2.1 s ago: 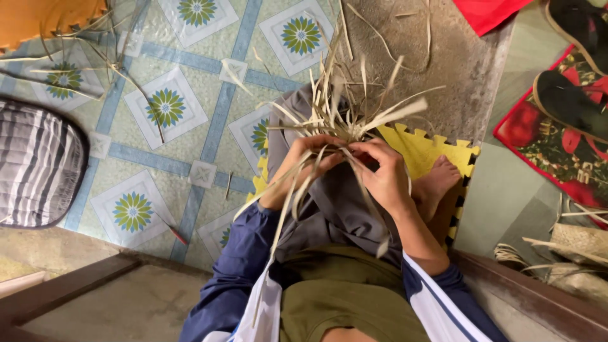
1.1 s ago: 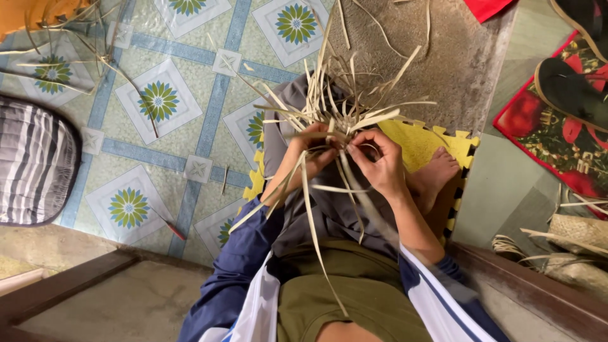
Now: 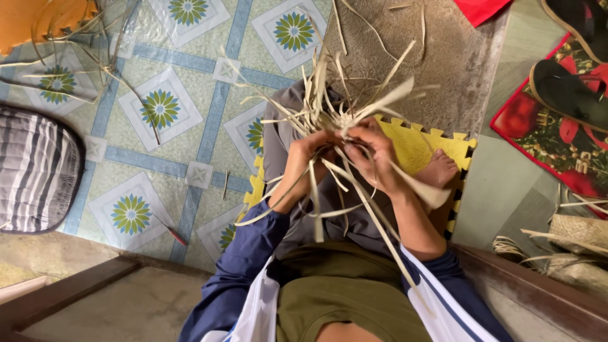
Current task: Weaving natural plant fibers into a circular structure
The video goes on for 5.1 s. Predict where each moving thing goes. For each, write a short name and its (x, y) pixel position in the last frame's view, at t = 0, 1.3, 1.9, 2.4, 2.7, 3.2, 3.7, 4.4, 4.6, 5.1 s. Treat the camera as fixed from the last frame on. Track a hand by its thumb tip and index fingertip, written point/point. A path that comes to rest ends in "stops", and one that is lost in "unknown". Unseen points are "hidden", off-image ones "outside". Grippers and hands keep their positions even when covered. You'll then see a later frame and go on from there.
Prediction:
circular woven fiber piece: (334, 129) (334, 135) (336, 133) (334, 136) (333, 136) (331, 136) (322, 129) (341, 125) (352, 122) (341, 136)
left hand: (336, 152)/(346, 142) (328, 146)/(332, 141) (337, 168)/(347, 154) (328, 174)/(344, 155) (314, 180)/(340, 155) (290, 155)/(291, 135) (314, 146)/(301, 141) (323, 166)/(310, 158) (285, 170)/(276, 167) (328, 142)/(322, 108)
right hand: (347, 148)/(342, 136) (346, 152)/(348, 144) (351, 146)/(359, 146) (364, 118)/(365, 122) (368, 132)/(366, 130) (345, 175)/(348, 160) (342, 184)/(342, 180) (345, 129)/(343, 123) (356, 122)/(353, 123) (336, 132)/(340, 134)

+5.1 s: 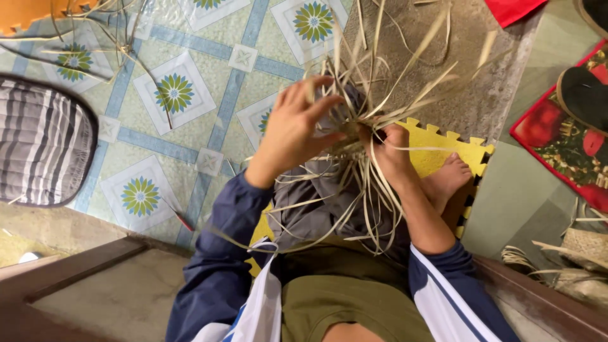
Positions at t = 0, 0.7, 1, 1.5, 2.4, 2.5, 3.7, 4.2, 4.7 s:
circular woven fiber piece: (355, 131) (356, 129) (351, 120) (349, 102) (330, 122) (329, 125) (326, 130) (333, 125) (336, 122)
left hand: (343, 137)/(339, 101) (297, 122)/(294, 95) (361, 148)/(360, 133) (383, 147)/(365, 110) (331, 114)/(333, 118) (346, 142)/(343, 123) (338, 138)/(345, 124) (339, 142)/(339, 129) (346, 141)/(344, 131)
right hand: (351, 127)/(355, 130) (370, 126)/(372, 134) (370, 123)/(376, 107) (357, 151)/(348, 152) (350, 125)/(338, 105) (345, 124)/(339, 116) (348, 128)/(343, 119) (349, 133)/(346, 126) (348, 122)/(345, 116)

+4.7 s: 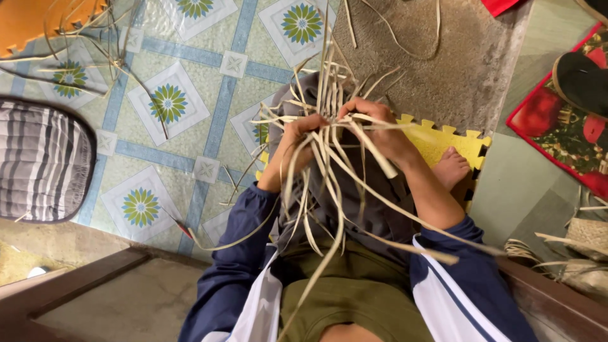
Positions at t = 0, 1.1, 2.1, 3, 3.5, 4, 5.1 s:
circular woven fiber piece: (328, 125) (333, 133) (338, 120) (337, 118) (336, 117) (334, 117) outside
left hand: (339, 144)/(336, 134) (333, 147)/(333, 144) (338, 136)/(338, 131) (337, 142)/(338, 135) (336, 134)/(339, 131) (330, 145)/(342, 127) outside
right hand: (340, 125)/(337, 119) (335, 161)/(328, 145) (602, 123)/(565, 119) (341, 135)/(344, 131) (340, 141)/(344, 129) (376, 122)/(374, 106) (300, 1)/outside

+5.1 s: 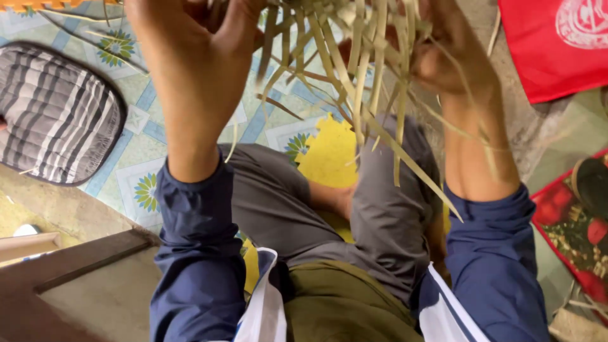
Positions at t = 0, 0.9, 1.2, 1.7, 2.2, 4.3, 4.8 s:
circular woven fiber piece: (333, 10) (300, 21) (298, 29) (302, 7) (320, 47) (310, 38) (310, 38)
left hand: outside/(213, 11) (285, 78)/(253, 69) (283, 87)/(274, 81) (285, 30)/(294, 23) (334, 50)/(316, 30) (320, 45)/(316, 24) (281, 87)/(277, 76)
right hand: (402, 62)/(395, 6) (451, 60)/(451, 60) (301, 100)/(294, 79) (361, 84)/(359, 76) (327, 39)/(326, 35) unknown

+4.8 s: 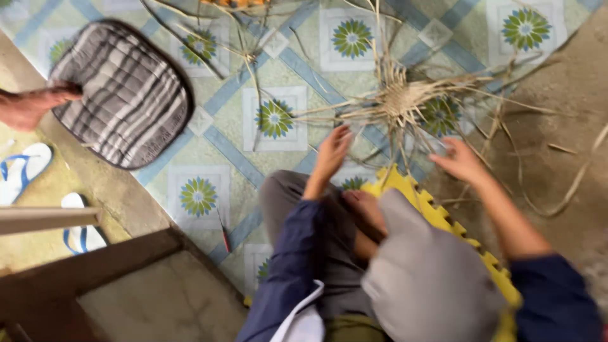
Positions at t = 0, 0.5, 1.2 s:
left hand: (351, 136)/(349, 123) (239, 341)/(242, 334) (391, 334)/(405, 331)
right hand: (430, 159)/(442, 136) (379, 149)/(382, 135) (383, 156)/(414, 138)

